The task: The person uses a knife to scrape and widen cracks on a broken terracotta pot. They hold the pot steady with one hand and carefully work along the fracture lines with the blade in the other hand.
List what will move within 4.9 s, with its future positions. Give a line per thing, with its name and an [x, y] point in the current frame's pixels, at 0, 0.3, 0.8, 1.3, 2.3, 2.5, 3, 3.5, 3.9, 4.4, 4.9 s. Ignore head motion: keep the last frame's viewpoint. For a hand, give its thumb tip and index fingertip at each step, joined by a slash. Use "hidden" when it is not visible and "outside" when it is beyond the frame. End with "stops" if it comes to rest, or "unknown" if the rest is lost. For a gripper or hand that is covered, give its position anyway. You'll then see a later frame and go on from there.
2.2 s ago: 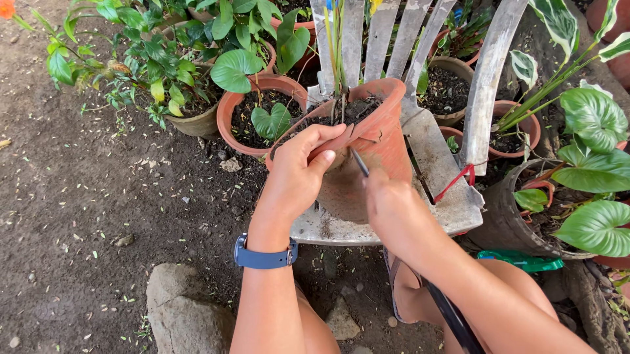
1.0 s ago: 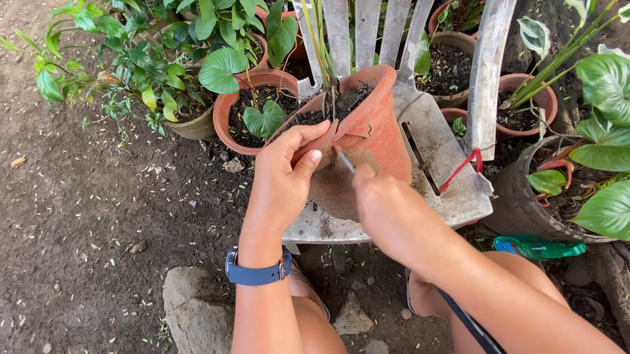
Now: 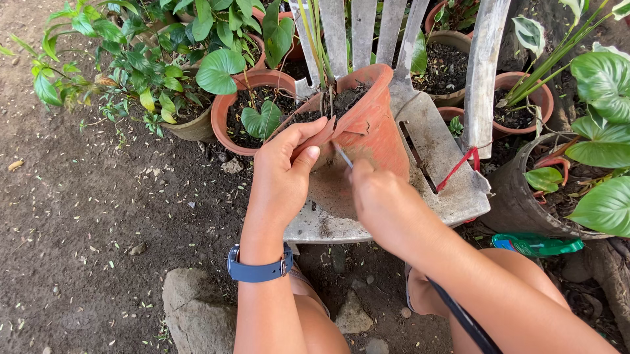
long knife with black handle: [406, 249] [407, 254] [406, 246] [407, 249] [413, 252] [413, 256] [414, 258] [421, 252] [412, 251] [403, 244] [396, 257]
right hand: [356, 182]/[365, 186] [355, 185]/[362, 187] [353, 181]/[360, 181] [359, 180]/[367, 180] [376, 189]/[376, 184] [376, 192]/[378, 190] [381, 191]/[382, 187] [378, 178]/[382, 175] [370, 177]/[380, 178] [365, 176]/[370, 174] [350, 184]/[357, 186]

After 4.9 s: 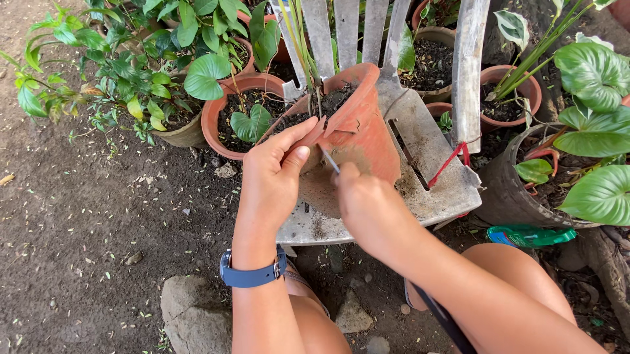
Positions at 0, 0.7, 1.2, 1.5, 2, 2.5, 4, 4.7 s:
left hand: [306, 148]/[314, 119] [308, 145]/[306, 126] [309, 143]/[307, 125] [309, 143]/[308, 124] [310, 142]/[307, 123] [308, 141]/[307, 125] [302, 135]/[303, 117] [302, 138]/[302, 121]
right hand: [342, 182]/[350, 185] [347, 184]/[352, 183] [347, 187]/[348, 187] [351, 184]/[354, 183] [350, 188]/[351, 186] [352, 191]/[349, 185] [339, 175]/[339, 172] [340, 177]/[341, 170]

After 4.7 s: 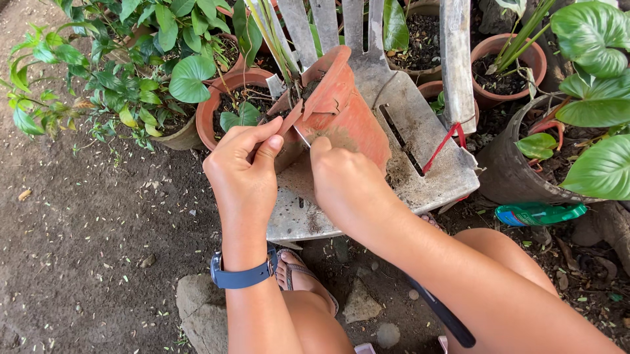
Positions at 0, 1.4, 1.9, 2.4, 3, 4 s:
long knife with black handle: [380, 238] [361, 245] [357, 241] [345, 255] [344, 259] [367, 240]
left hand: [278, 137]/[276, 119] [267, 144]/[267, 121] [268, 145]/[269, 122] [270, 145]/[269, 122] stops
right hand: [324, 174]/[325, 166] [308, 179]/[310, 175] [311, 169]/[314, 166] [295, 175]/[300, 184] [292, 179]/[295, 182] [319, 183]/[321, 177]

